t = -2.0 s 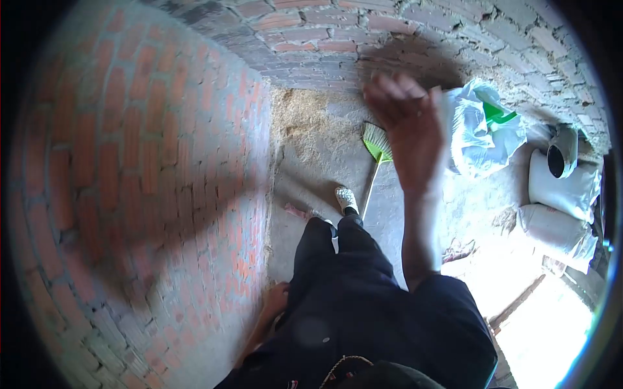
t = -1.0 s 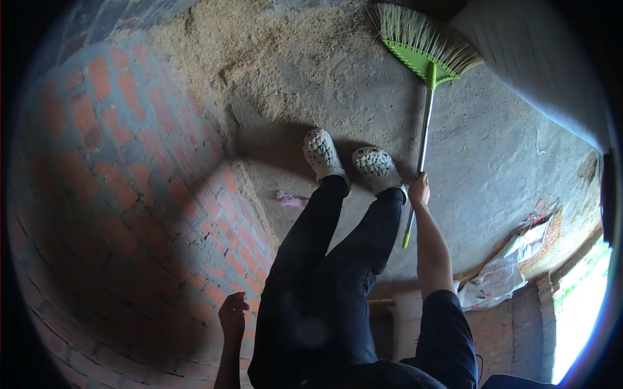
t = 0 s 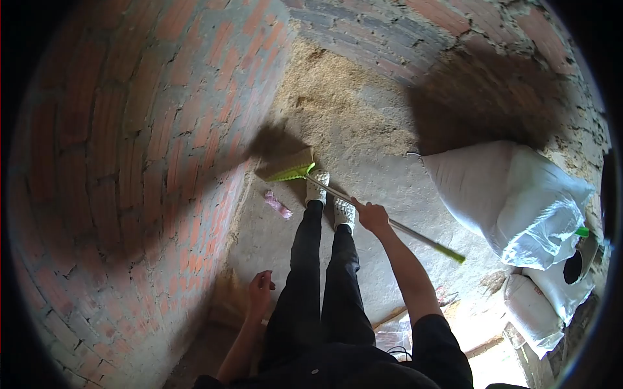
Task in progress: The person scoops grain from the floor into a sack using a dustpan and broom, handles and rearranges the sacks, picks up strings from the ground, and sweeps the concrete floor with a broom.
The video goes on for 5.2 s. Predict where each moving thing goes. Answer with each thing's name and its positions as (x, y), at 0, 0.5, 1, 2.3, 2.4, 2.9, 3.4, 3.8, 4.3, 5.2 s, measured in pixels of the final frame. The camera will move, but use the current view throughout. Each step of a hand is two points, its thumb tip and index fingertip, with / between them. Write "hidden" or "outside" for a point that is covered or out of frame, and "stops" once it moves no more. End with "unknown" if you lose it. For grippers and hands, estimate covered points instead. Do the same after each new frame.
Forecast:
green broom with metal handle: (331, 191) (341, 173) (295, 156) (354, 159) (360, 155) (342, 167) (364, 146) (326, 169) (284, 151) (327, 158)
left hand: (268, 275)/(271, 274) (244, 261)/(249, 262) (312, 202)/(319, 209) (329, 168)/(334, 174) (335, 165)/(339, 171) (310, 177)/(315, 183) (351, 157)/(350, 167) (308, 195)/(305, 193) (307, 172)/(309, 176) (317, 164)/(310, 151)
right hand: (364, 211)/(354, 197) (370, 210)/(368, 197) (329, 219)/(331, 200) (339, 217)/(344, 200) (345, 216)/(352, 199) (328, 230)/(332, 212) (338, 217)/(349, 200) (316, 250)/(320, 229) (329, 206)/(325, 191) (348, 168)/(346, 157)

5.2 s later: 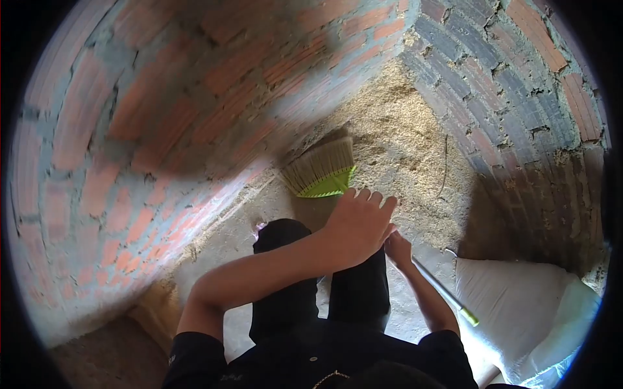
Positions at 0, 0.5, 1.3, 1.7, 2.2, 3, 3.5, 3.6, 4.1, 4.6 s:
green broom with metal handle: (375, 219) (393, 189) (408, 200) (391, 213) (416, 195) (431, 206) (430, 243) (442, 267) (425, 227) (424, 304)
left hand: (397, 227)/(394, 201) (358, 266)/(354, 238) (360, 276)/(353, 247) (363, 280)/(352, 254) (187, 277)/(189, 269) (263, 281)/(262, 282) (263, 249)/(261, 251) (269, 237)/(267, 240) (284, 210)/(280, 213) (412, 170)/(399, 174)
right hand: (385, 242)/(389, 227) (405, 208)/(407, 195) (415, 213)/(416, 208) (405, 233)/(406, 222) (428, 220)/(434, 211) (433, 230)/(436, 224) (427, 269)/(429, 262) (433, 292)/(434, 285) (414, 250)/(417, 242) (419, 322)/(418, 316)

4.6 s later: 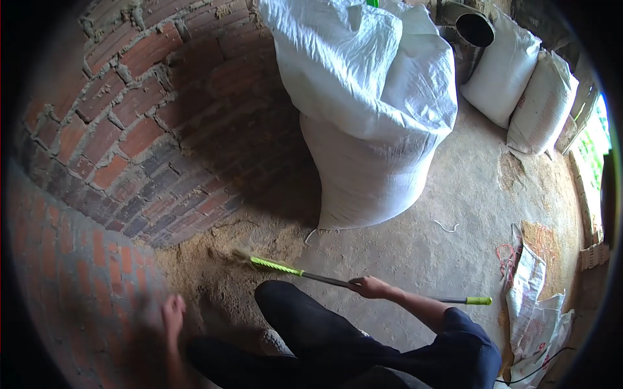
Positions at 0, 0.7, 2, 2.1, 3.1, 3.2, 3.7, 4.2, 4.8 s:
green broom with metal handle: (331, 281) (332, 288) (308, 283) (307, 283) (233, 286) (234, 291) (233, 263) (269, 244) (265, 259)
green plastic dustpan: (373, 3) (363, 29) (112, 226) (103, 242) (226, 351) (226, 348) (218, 334) (235, 299) (248, 292)
left hand: (178, 297)/(181, 305) (371, 33)/(347, 16) unknown
right hand: (350, 287)/(350, 284) (350, 300)/(349, 297) unknown

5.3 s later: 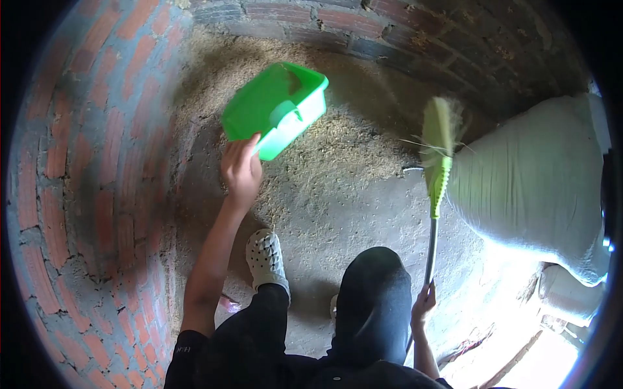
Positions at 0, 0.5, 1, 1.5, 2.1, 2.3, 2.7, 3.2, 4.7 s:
green broom with metal handle: (432, 248) (350, 180) (388, 174) (302, 130) (329, 168) (289, 117) (317, 168) (301, 117) (407, 261)
green plastic dustpan: (275, 110) (226, 130) (197, 167) (224, 180) (201, 197) (198, 200) (196, 203) (207, 190) (366, 94)
left hand: (256, 147)/(261, 136) (198, 178)/(191, 166) (176, 218)/(169, 208) (206, 224)/(202, 212) (193, 239)/(188, 230) (189, 244)/(183, 236) (189, 244)/(185, 235) (197, 232)/(194, 221) (344, 148)/(357, 135)
right hand: (426, 286)/(431, 279) (372, 216)/(373, 210) (405, 223)/(403, 215) (329, 166)/(332, 161) (349, 202)/(355, 196) (311, 153)/(316, 148) (339, 197)/(344, 191) (327, 160)/(330, 154) (366, 122)/(370, 123)

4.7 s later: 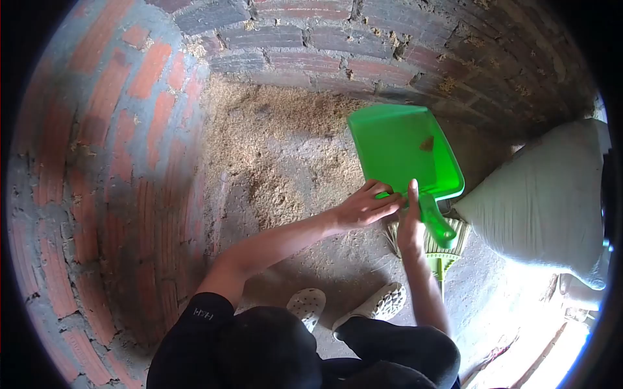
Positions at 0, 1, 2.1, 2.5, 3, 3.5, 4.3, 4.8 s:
green plastic dustpan: (407, 158) (386, 145) (268, 150) (253, 159) (260, 156) (263, 150) (302, 165) (455, 205)
left hand: (390, 211)/(403, 202) (339, 191)/(355, 179) (229, 170)/(223, 147) (245, 153)/(235, 132) (246, 104)/(230, 91) (260, 105)/(243, 94) (230, 156)/(229, 146) (425, 214)/(410, 166)
right hand: (410, 187)/(410, 182) (390, 184)/(423, 171) (262, 191)/(282, 144) (252, 203)/(273, 157) (251, 195)/(298, 161) (253, 190)/(298, 157) (361, 198)/(343, 177) (453, 282)/(466, 256)

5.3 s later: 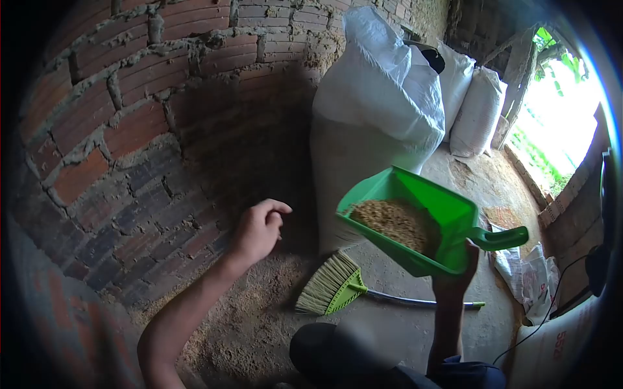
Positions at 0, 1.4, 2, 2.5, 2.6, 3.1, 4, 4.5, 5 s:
green plastic dustpan: (411, 221) (417, 24) outside (384, 31) (332, 70) (209, 357) (226, 370) (221, 368) (227, 373)
large open white woven sack: (375, 122) (340, 151) (365, 155) (368, 170) stops
left hand: (276, 214)/(285, 209) (395, 52)/(351, 27) (428, 31)/(431, 37) (317, 14)/(296, 51) (218, 122)/(251, 153) (228, 381)/(230, 378) outside/(208, 384) (211, 386)/(202, 383) outside
right hand: (451, 248)/(458, 238) (428, 20)/(435, 28) outside (447, 9)/(431, 19) (410, 33)/(394, 51) (230, 380)/(236, 354) (235, 353)/(239, 353) (234, 348)/(237, 352) (247, 362)/(248, 360)

